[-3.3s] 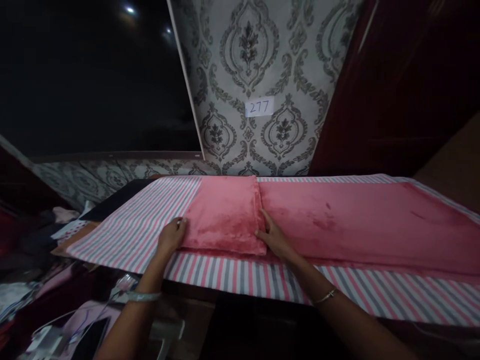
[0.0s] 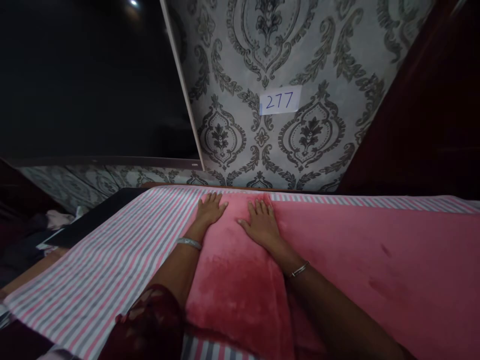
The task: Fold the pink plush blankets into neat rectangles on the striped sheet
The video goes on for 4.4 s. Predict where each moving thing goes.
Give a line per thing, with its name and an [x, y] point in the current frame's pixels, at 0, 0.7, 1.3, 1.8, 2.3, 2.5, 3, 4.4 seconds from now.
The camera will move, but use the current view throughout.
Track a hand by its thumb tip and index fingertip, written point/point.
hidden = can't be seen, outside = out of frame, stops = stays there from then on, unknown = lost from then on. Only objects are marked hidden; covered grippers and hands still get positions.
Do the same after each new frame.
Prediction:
pink plush blanket: [304, 260] [304, 260] [304, 260] [304, 260] [304, 260] [322, 260] [310, 258] [293, 248]
left hand: [226, 203]/[221, 195] [225, 233]/[222, 216] [214, 260]/[212, 237] [189, 276]/[187, 252] [176, 270]/[178, 249] [209, 241]/[210, 221] [239, 204]/[235, 193] [267, 209]/[264, 199]
right hand: [238, 220]/[249, 204] [240, 245]/[249, 221] [243, 268]/[250, 239] [242, 301]/[244, 262] [252, 282]/[247, 254] [270, 235]/[263, 216] [267, 195]/[269, 184] [387, 237]/[375, 218]

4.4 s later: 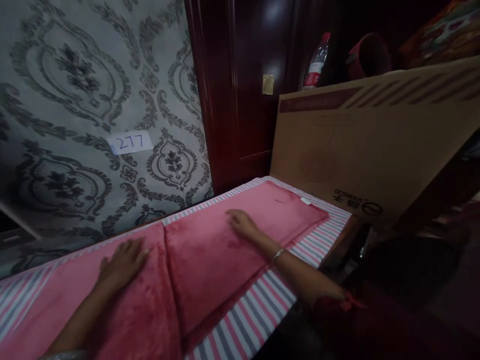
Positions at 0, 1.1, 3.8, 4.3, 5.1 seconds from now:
pink plush blanket: [191, 265] [204, 260] [184, 278] [183, 276] [176, 280]
left hand: [155, 246]/[152, 237] [178, 252]/[178, 239] [180, 215]/[180, 216] [182, 222]/[177, 214] [206, 224]/[198, 215]
right hand: [232, 220]/[226, 212] [309, 203]/[311, 199] [217, 300]/[200, 302] [208, 309]/[197, 304] [229, 227]/[229, 215]

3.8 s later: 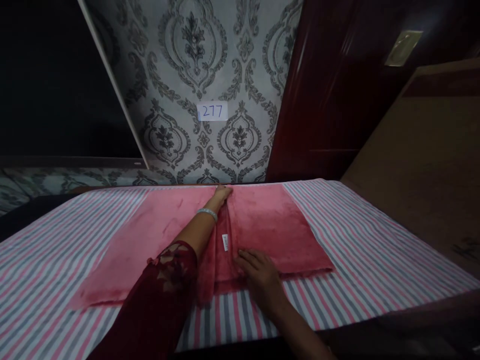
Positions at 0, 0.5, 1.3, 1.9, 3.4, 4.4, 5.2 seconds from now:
left hand: [232, 184]/[230, 185] [232, 190]/[228, 182] [252, 200]/[246, 190] [256, 244]/[260, 224] [257, 250]/[262, 226] [260, 244]/[256, 218] [266, 251]/[266, 218]
right hand: [247, 266]/[233, 260] [238, 269]/[231, 259] [274, 213]/[276, 202] [320, 268]/[320, 240] [326, 262]/[318, 234] [279, 236]/[283, 213] [271, 236]/[270, 229]

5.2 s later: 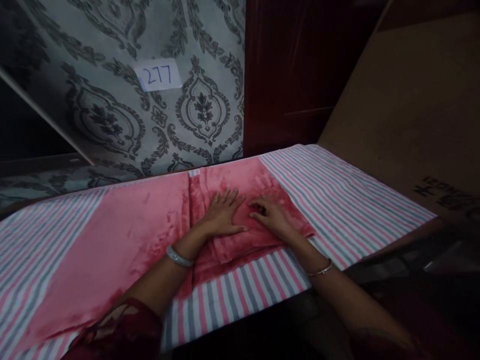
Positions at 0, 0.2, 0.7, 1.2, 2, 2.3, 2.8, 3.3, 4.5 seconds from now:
left hand: [247, 232]/[244, 198] [247, 232]/[245, 199] [246, 230]/[243, 197] [235, 193]/[230, 175] [195, 172]/[199, 167] [205, 171]/[206, 169] [199, 176]/[200, 178] [210, 174]/[206, 160] [179, 191]/[181, 181]
right hand: [250, 216]/[248, 209] [250, 213]/[248, 210] [287, 261]/[286, 272] [244, 178]/[246, 164] [239, 178]/[240, 170] [238, 169]/[239, 163] [237, 172]/[239, 166] [237, 172]/[239, 166] [206, 218]/[204, 201]

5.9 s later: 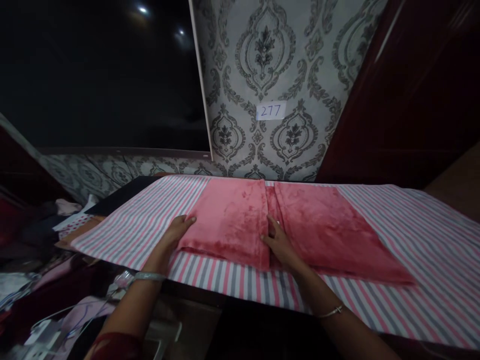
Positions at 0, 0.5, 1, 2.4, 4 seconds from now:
pink plush blanket: [271, 220] [270, 220] [271, 219] [313, 225] [315, 218]
right hand: [260, 235]/[264, 211] [260, 238]/[266, 212] [210, 242]/[216, 203] [420, 249]/[403, 242] [383, 243]/[371, 239]

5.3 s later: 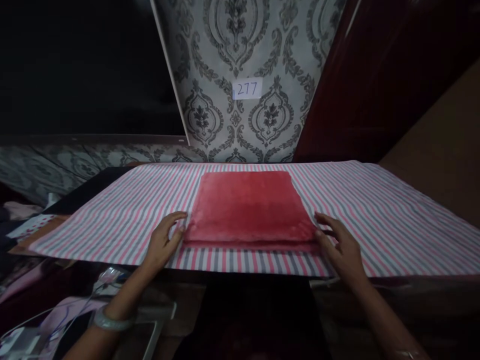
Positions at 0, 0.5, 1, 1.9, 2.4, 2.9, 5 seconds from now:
left hand: [183, 227]/[190, 218] [238, 187]/[235, 173] [238, 147]/[239, 146] [211, 164]/[212, 159] [209, 165]/[210, 161] [207, 168]/[208, 162] [207, 158]/[207, 154]
right hand: [315, 233]/[312, 216] [251, 179]/[254, 165] [266, 142]/[264, 144] [282, 160]/[274, 160] [281, 162]/[274, 160] [279, 163]/[273, 161] [285, 152]/[281, 150]

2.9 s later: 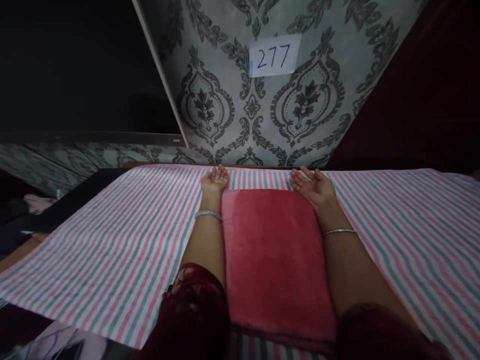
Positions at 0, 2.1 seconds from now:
left hand: [211, 175]/[213, 167] [212, 164]/[211, 158]
right hand: [313, 171]/[304, 168] [326, 157]/[321, 155]

